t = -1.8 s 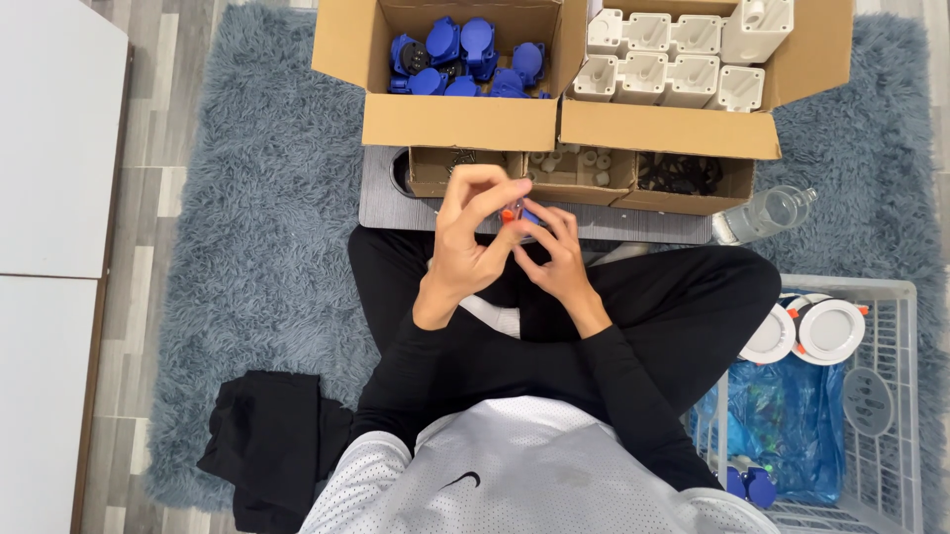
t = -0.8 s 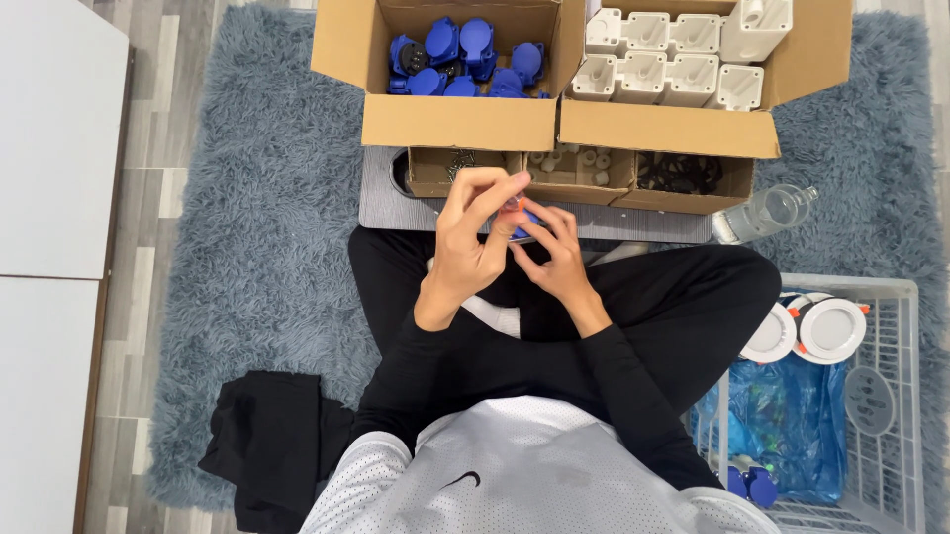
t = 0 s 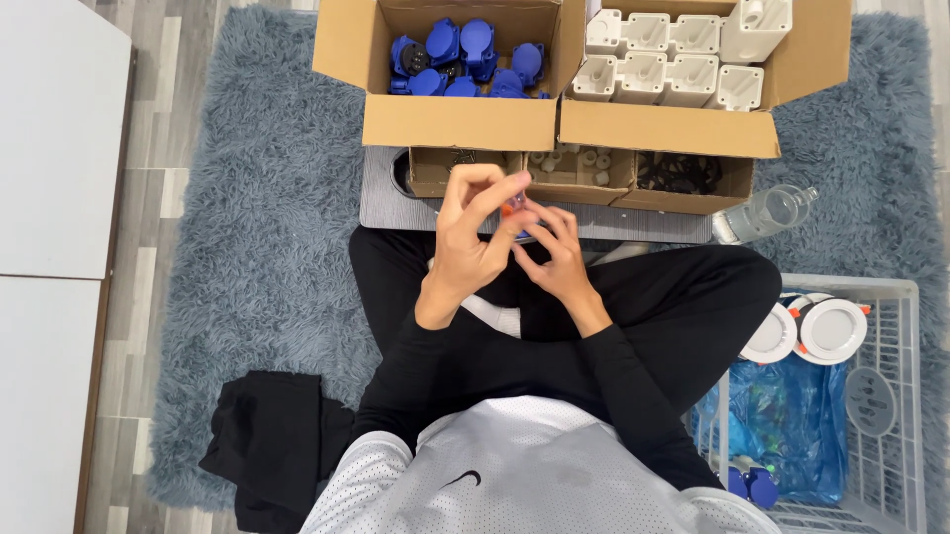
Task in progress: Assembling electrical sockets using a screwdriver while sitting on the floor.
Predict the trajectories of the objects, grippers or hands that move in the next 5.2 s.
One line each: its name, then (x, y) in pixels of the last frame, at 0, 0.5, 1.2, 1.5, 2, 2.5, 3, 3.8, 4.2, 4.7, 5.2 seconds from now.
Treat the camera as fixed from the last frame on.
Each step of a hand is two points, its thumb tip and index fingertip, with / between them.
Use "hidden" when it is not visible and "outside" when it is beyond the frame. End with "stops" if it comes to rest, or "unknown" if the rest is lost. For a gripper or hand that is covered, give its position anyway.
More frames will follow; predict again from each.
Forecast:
orange-handled screwdriver: (512, 206) (515, 204) (521, 258) (537, 375) (522, 387) stops
white socket with blue cap: (521, 224) (520, 224) (520, 214) (521, 218) (534, 227) (531, 306) (538, 306) (538, 307) (538, 304) (605, 293) (843, 430)
left hand: (528, 213)/(526, 172) (512, 206)/(530, 172) (531, 280)/(530, 218) (545, 400)/(582, 360) (542, 345)/(552, 322) (499, 282)/(538, 302) (537, 334)/(537, 276) (536, 325)/(541, 285) (539, 327)/(539, 266) (581, 297)/(589, 254) (594, 321)/(602, 299)
right hand: (513, 241)/(518, 223) (512, 241)/(517, 218) (518, 242)/(521, 226) (500, 235)/(531, 194) (517, 237)/(547, 203) (529, 328)/(526, 288) (551, 310)/(546, 282) (554, 321)/(552, 278) (542, 326)/(548, 276) (608, 306)/(614, 273) (831, 431)/(848, 411)

